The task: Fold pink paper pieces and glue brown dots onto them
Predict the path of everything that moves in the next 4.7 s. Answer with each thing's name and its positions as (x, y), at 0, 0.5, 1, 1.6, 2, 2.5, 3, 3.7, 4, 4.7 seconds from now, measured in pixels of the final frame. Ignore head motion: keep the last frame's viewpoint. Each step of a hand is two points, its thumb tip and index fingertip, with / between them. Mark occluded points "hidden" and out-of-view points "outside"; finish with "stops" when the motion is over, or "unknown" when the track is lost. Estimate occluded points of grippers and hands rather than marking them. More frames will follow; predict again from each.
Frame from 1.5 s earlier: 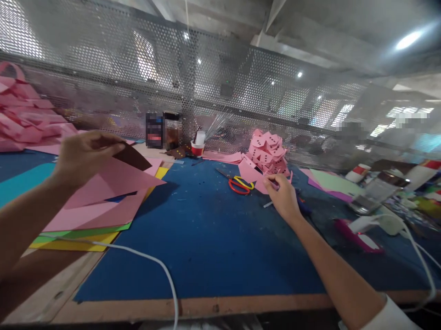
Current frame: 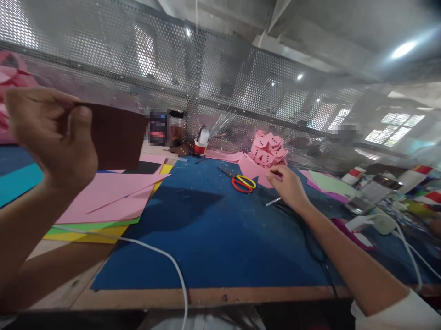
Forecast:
brown paper sheet: hidden (157, 193) (165, 202) (162, 208) (163, 207) (165, 210) stops
red and yellow scissors: (240, 182) (240, 182) (237, 181) (238, 186) (235, 185) (231, 203) (232, 209) (231, 210) stops
small pink paper cutout: (255, 171) (229, 159) (232, 161) stops
right hand: (268, 173)/(267, 174) (240, 158)/(238, 161) (247, 188)/(248, 186) (251, 193)/(252, 193) (238, 200)/(240, 198) (233, 220)/(234, 218) (234, 227)/(233, 226) stops

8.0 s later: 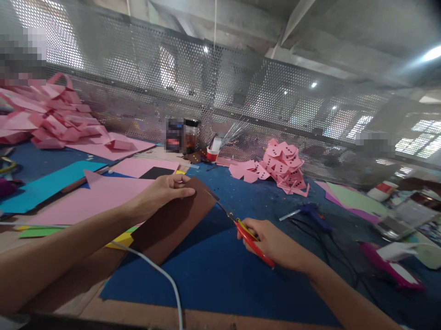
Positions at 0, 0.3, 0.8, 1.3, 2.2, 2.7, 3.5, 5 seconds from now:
brown paper sheet: (174, 219) (174, 219) (175, 219) (177, 220) (175, 220) (176, 222) (178, 227) (177, 228)
left hand: (197, 191)/(195, 187) (197, 192)/(195, 186) (196, 191)/(193, 189) (196, 190)/(192, 193) (197, 190)/(194, 192) (197, 192)/(196, 194) (202, 194)/(196, 198) (202, 195)/(195, 198)

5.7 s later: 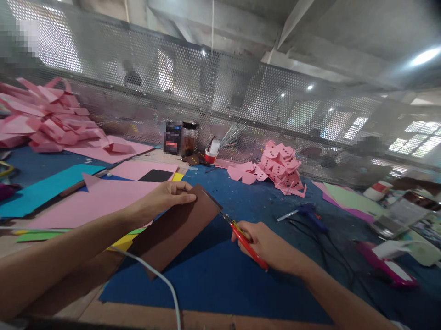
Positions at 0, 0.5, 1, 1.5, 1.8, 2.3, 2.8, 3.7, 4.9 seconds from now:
left hand: (201, 197)/(193, 200) (202, 197)/(193, 199) (201, 200)/(195, 201) (202, 203)/(198, 205) stops

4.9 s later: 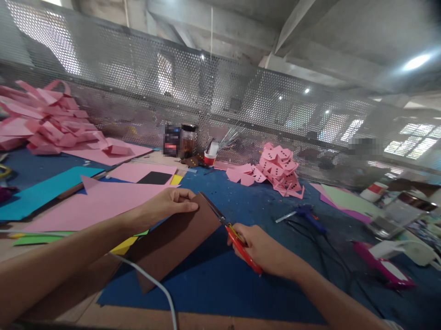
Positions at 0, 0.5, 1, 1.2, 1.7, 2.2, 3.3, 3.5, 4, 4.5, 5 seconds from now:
brown paper sheet: (174, 239) (174, 239) (174, 239) (174, 234) (166, 168) (153, 174) (153, 178) stops
red and yellow scissors: (233, 237) (233, 236) (233, 236) (237, 229) (249, 210) (256, 206) (247, 213) (245, 214) (255, 207) (254, 212) (254, 214)
narrow brown paper strip: hidden hidden hidden hidden hidden hidden hidden hidden (220, 203) (241, 227) (232, 225)
left hand: (201, 206)/(200, 208) (201, 206)/(201, 208) (201, 205)/(198, 208) (199, 201)/(196, 203) (152, 154)/(147, 159) (149, 160)/(143, 153) (210, 226)/(211, 230) (211, 225)/(211, 230) (224, 201)/(220, 208) (243, 230)/(238, 234) (235, 216)/(228, 215)
right hand: (237, 245)/(233, 247) (236, 245)/(233, 247) (235, 244)/(233, 247) (236, 239)/(233, 240) (244, 219)/(241, 217) (255, 210)/(258, 208) (246, 217)/(248, 216) (243, 221)/(245, 220) (244, 216)/(245, 214) (243, 219)/(243, 222) (245, 227)/(244, 220)

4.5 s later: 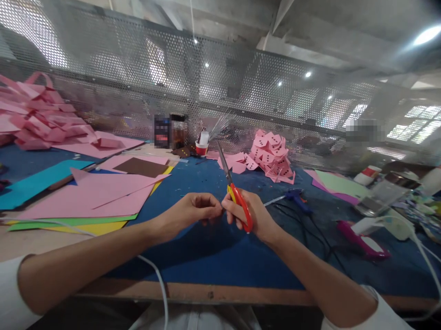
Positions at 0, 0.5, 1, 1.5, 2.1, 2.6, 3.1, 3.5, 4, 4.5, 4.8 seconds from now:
red and yellow scissors: (235, 194) (235, 197) (225, 213) (223, 215) (222, 216) (222, 216) (222, 216) (224, 212) (233, 196) (233, 196) (238, 191)
narrow brown paper strip: (221, 208) (213, 207) (205, 189) (202, 188) (201, 187) (201, 187) (201, 187) (205, 193) (207, 227) (208, 230) (215, 213)
left hand: (223, 211)/(220, 215) (215, 198)/(210, 198) (202, 181)/(197, 184) (200, 180)/(194, 185) (199, 181)/(193, 187) (201, 181)/(193, 187) (201, 181)/(194, 187) (203, 183)/(197, 189) (214, 208)/(210, 210) (217, 212)/(215, 217) (215, 210)/(219, 214)
right hand: (223, 201)/(225, 204) (227, 209)/(226, 203) (218, 220)/(224, 221) (218, 222)/(222, 222) (217, 223)/(222, 225) (219, 223)/(223, 226) (220, 224)/(224, 228) (217, 216)/(221, 223) (221, 199)/(224, 206) (222, 201)/(224, 207) (228, 195)/(228, 200)

